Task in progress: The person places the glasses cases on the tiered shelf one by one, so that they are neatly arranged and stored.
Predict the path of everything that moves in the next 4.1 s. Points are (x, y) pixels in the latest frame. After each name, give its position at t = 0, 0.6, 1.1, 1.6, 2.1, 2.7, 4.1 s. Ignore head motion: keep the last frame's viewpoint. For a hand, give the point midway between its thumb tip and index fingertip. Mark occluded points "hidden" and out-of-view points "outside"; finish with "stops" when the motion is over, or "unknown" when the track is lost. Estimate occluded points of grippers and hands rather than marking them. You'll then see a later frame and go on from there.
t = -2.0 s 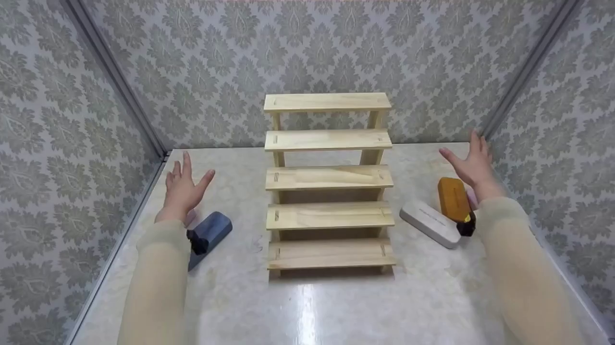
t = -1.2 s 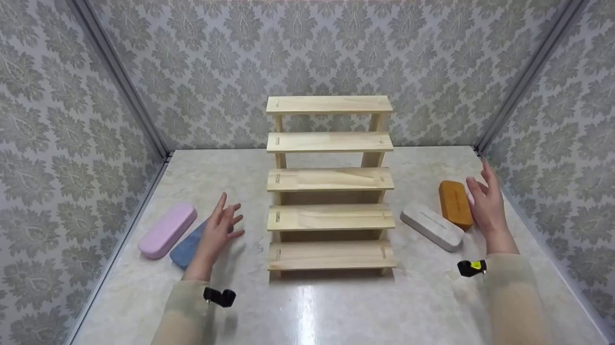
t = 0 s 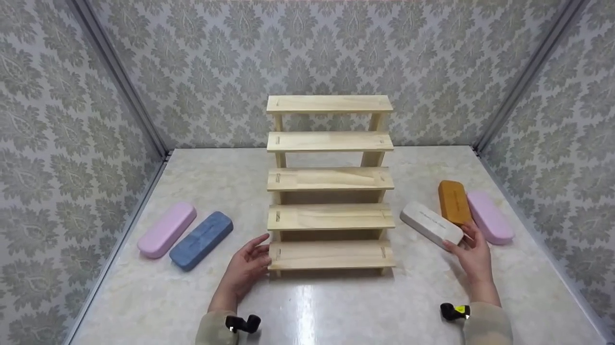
white glasses case: (432, 225) (432, 224) (434, 225) (438, 222) (449, 200) (448, 158) (353, 89)
right hand: (449, 228) (444, 233) (443, 232) (451, 227) (464, 205) (464, 168) (372, 87)

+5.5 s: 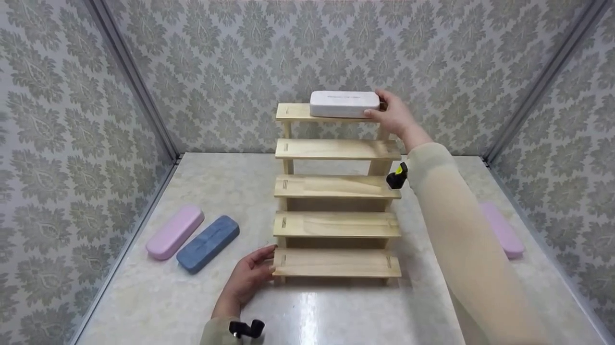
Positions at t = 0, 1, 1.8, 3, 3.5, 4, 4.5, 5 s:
right hand: (365, 99) (368, 100) (404, 110) (477, 189) (478, 216) (465, 223) (458, 221) (459, 224)

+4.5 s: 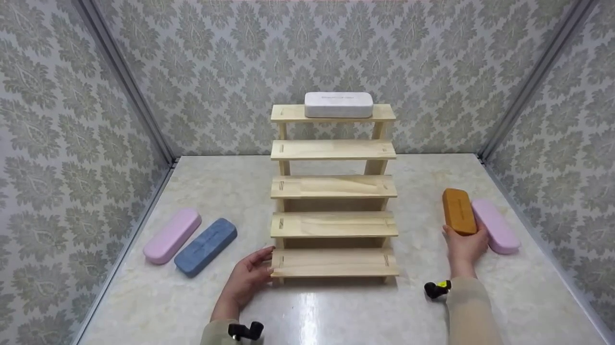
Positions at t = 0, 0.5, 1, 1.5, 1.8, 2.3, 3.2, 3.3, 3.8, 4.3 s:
orange glasses case: (459, 212) (459, 212) (463, 214) (467, 217) (471, 217) (475, 205) (469, 177) (466, 174) (441, 160) (406, 147)
right hand: (454, 218) (455, 221) (463, 222) (473, 223) (478, 223) (484, 216) (482, 191) (480, 188) (461, 172) (428, 154)

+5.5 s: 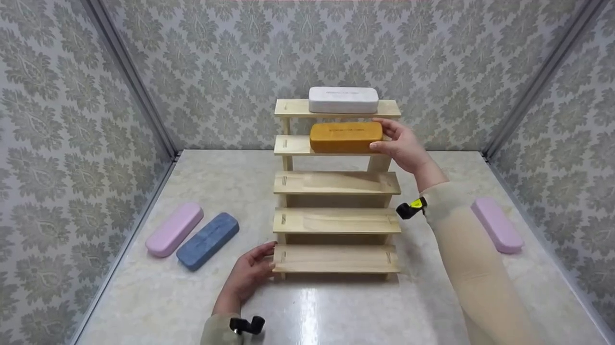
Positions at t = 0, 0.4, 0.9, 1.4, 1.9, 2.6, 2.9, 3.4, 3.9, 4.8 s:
right hand: (365, 132) (363, 131) (366, 132) (366, 134) (369, 134) (396, 139) (415, 146) (463, 165) (504, 195) (513, 227)

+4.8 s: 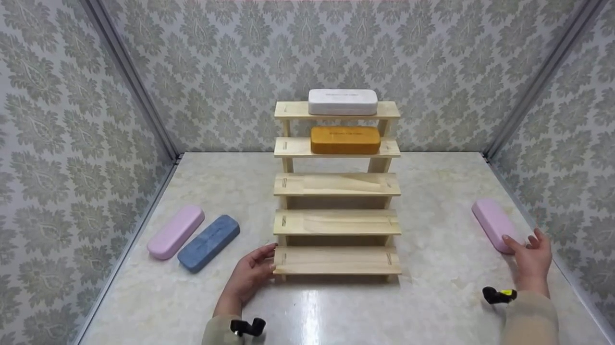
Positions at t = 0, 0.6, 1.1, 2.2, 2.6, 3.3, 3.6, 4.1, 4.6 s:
pink glasses case: (496, 225) (498, 224) (500, 224) (504, 226) (505, 220) (502, 201) (499, 193) (487, 187) (474, 186)
right hand: (515, 228) (501, 234) (503, 233) (514, 232) (515, 227) (516, 210) (516, 204) (511, 196) (498, 194)

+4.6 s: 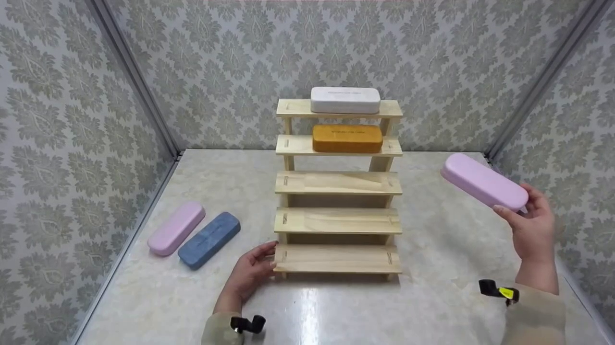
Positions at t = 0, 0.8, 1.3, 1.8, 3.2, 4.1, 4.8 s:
pink glasses case: (484, 183) (453, 177) (424, 174) (387, 172) (343, 176) stops
right hand: (500, 194) (469, 186) (441, 179) (404, 174) (359, 172) (361, 174) (389, 181)

